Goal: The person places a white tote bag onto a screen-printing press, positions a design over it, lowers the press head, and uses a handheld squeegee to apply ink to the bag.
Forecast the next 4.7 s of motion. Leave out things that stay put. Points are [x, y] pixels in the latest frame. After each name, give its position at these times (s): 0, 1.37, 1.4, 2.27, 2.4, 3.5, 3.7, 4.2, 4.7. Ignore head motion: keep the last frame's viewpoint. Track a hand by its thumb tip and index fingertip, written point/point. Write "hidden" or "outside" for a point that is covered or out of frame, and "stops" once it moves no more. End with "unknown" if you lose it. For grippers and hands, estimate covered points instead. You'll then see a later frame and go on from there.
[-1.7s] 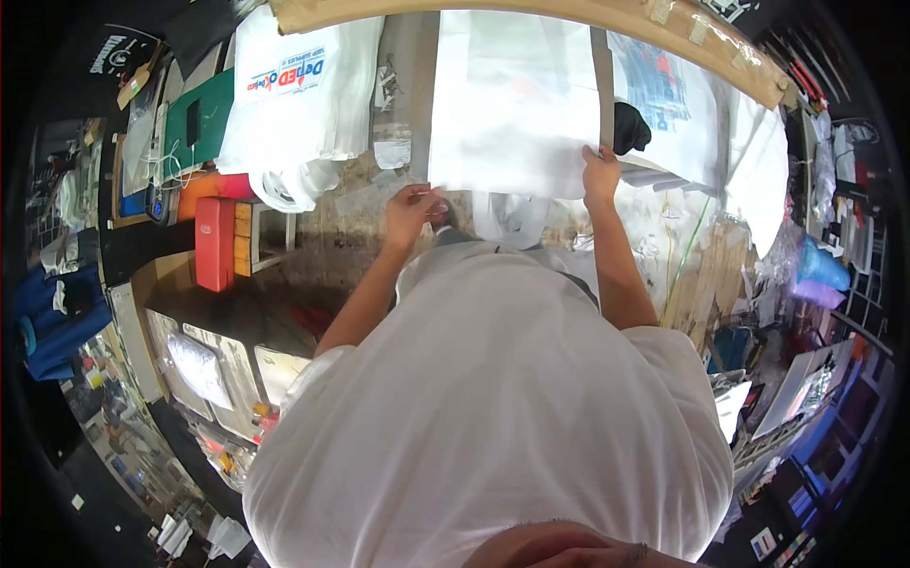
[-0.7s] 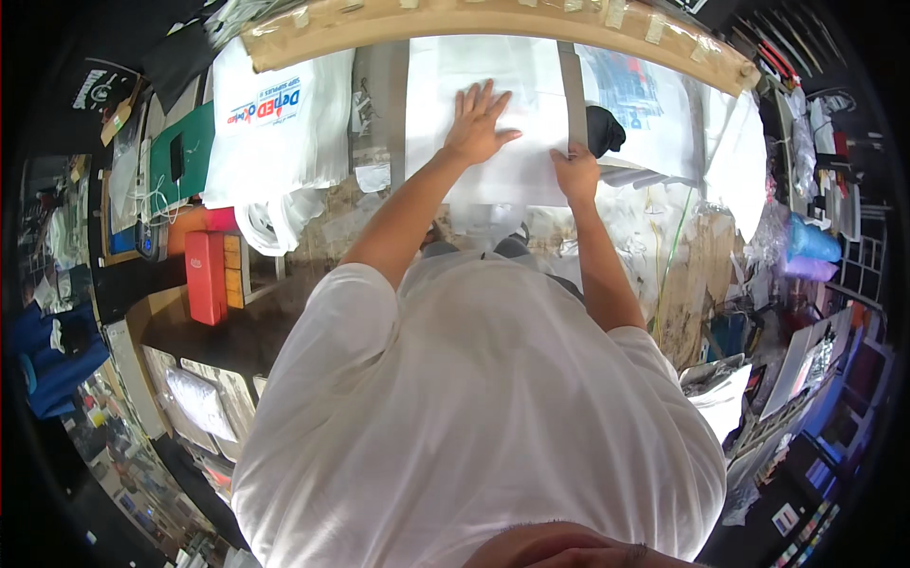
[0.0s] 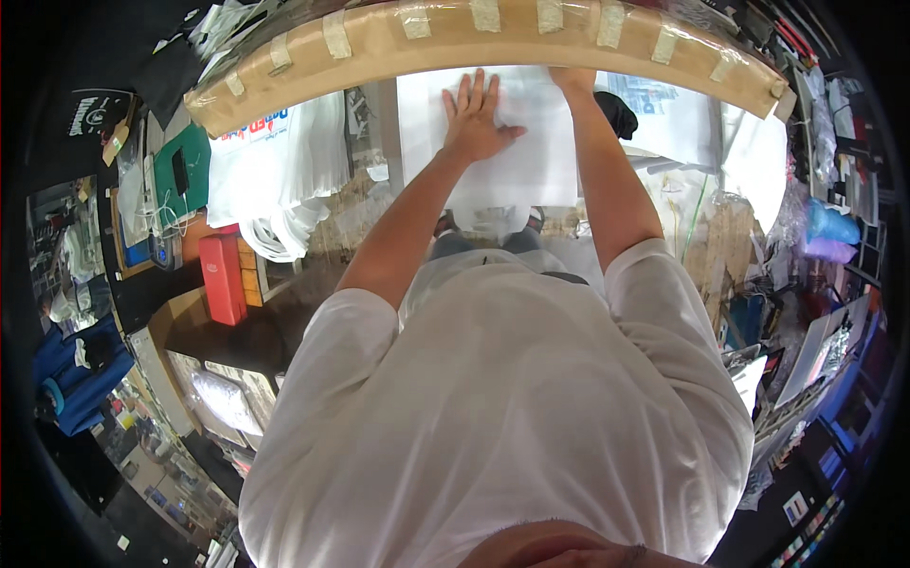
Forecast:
red heat press head with lever: [491, 26] [491, 26] [491, 26] [491, 26] [491, 26] [516, 72] [502, 73] [490, 74] [486, 73]
DepEd logo transfer film: hidden hidden hidden hidden hidden hidden hidden [617, 85] [615, 64]
left hand: [523, 131]/[493, 76] [449, 88]/[404, 72] [438, 89]/[394, 76] [424, 102]/[400, 107] [446, 162]/[429, 153] [520, 169]/[490, 184] [500, 169]/[480, 182] [482, 187]/[477, 191] [484, 186]/[477, 193]
right hand: [543, 43]/[556, 31] [514, 100]/[508, 60] [514, 105]/[508, 59] [524, 118]/[506, 48] [521, 112]/[505, 48] [646, 198]/[640, 201] [647, 127]/[645, 128] [634, 79]/[663, 92] [598, 81]/[605, 73]

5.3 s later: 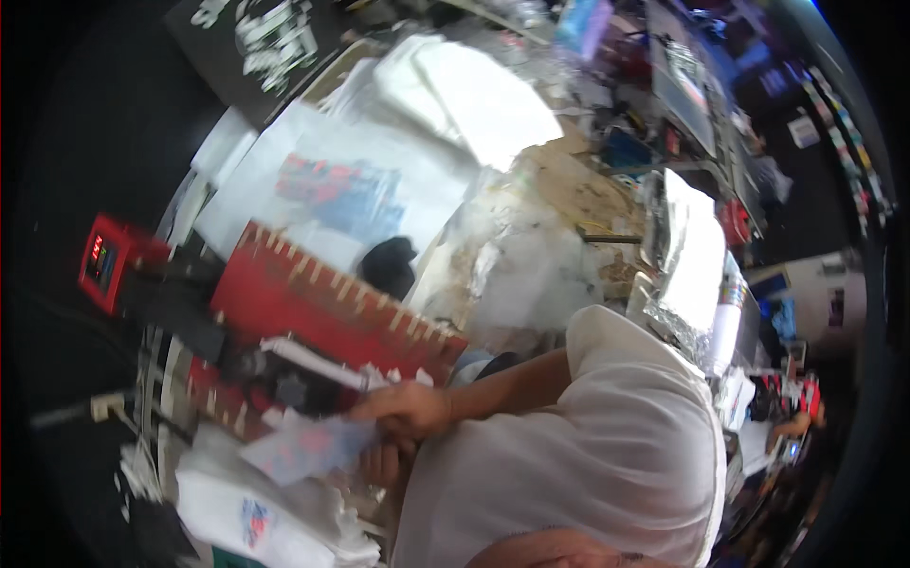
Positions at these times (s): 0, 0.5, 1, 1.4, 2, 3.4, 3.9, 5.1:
red heat press head with lever: [306, 355] [308, 361] [306, 368] [249, 324] stops
DepEd logo transfer film: [310, 447] [342, 198] [413, 249] [583, 453] [506, 361] [410, 481] [320, 360] [323, 376]
left hand: [393, 429]/[396, 442] [391, 429]/[396, 447] [413, 445]/[408, 450] [530, 387]/[523, 358] [412, 455]/[412, 452] [384, 460]/[380, 454] [384, 459]/[386, 455] [380, 387]/[336, 387]
right hand: [384, 419]/[352, 416] [382, 177]/[383, 175] [430, 207]/[419, 202] [615, 371]/[599, 368] [498, 347]/[484, 330] [423, 429]/[419, 425] [334, 305]/[333, 298] [378, 364]/[361, 327]

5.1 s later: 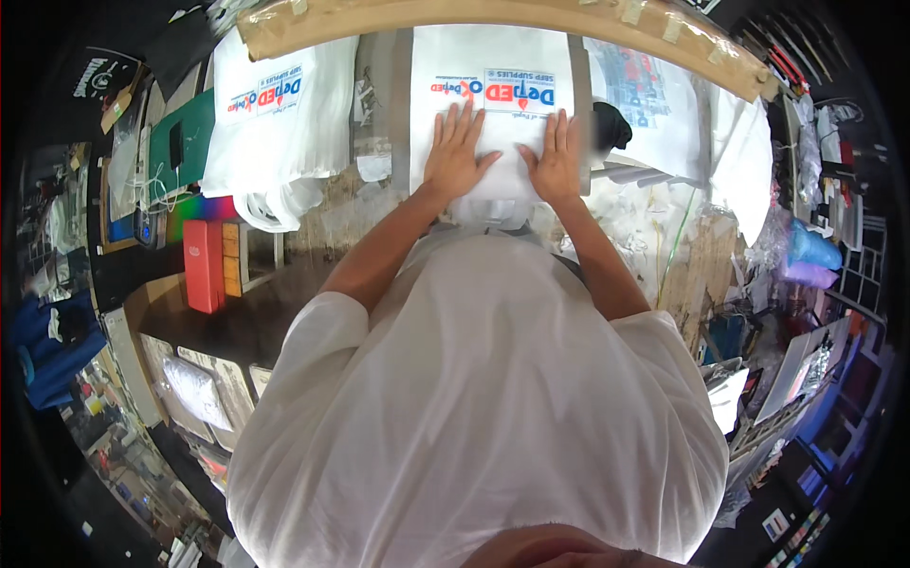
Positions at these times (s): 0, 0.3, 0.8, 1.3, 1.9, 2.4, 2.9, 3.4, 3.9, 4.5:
red heat press head with lever: [519, 9] [519, 9] [519, 9] outside outside [508, 45] [495, 81] [494, 82] [492, 76] [500, 83]
right hand: [523, 143]/[555, 113] [522, 145]/[558, 115] [561, 218]/[573, 183] unknown

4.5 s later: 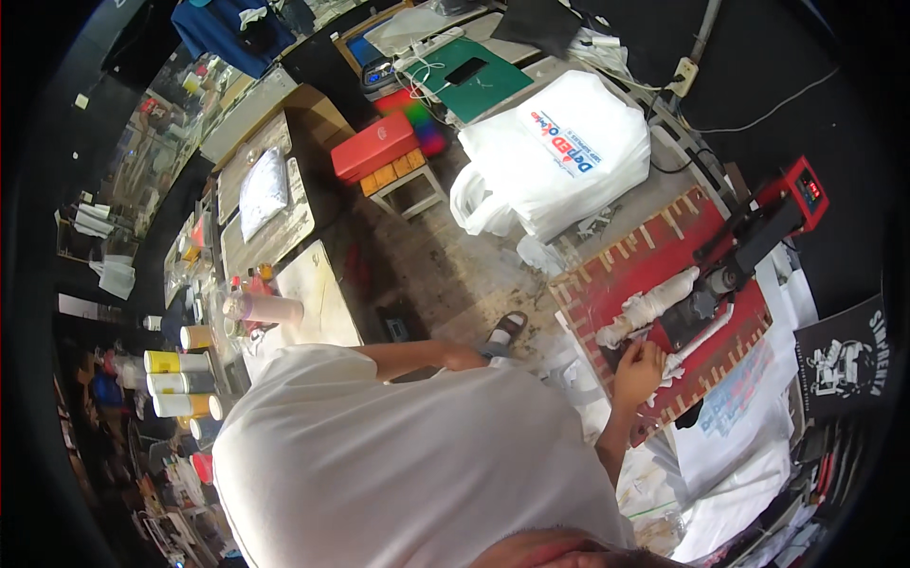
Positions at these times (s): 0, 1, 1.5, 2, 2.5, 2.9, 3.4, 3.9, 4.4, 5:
left hand: [493, 371]/[491, 374] [485, 370]/[488, 366] [479, 372]/[489, 369] [473, 374]/[473, 370] [464, 296]/[468, 306] [472, 349]/[467, 344] [459, 317]/[457, 312] [633, 341]/[644, 323] [703, 313]/[707, 265] [710, 285]/[693, 265]
right hand: [639, 342]/[640, 351] [636, 341]/[637, 351] [635, 341]/[636, 351] [633, 341]/[635, 350] [632, 340]/[634, 349] [632, 341]/[633, 348] [631, 341]/[632, 347] [631, 342]/[634, 343] [610, 338]/[621, 349] [628, 346]/[632, 358]

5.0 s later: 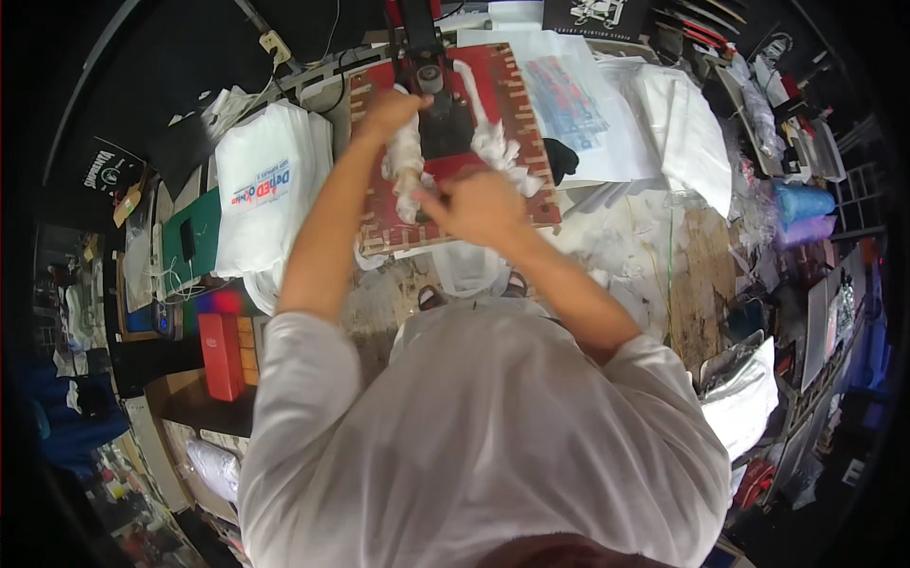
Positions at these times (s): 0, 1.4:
red heat press head with lever: [448, 142] [441, 122]
black cloth wad: [562, 159] [490, 229]
left hand: [430, 98]/[412, 108] [466, 242]/[455, 212]
right hand: [430, 199]/[451, 198] [511, 218]/[507, 200]

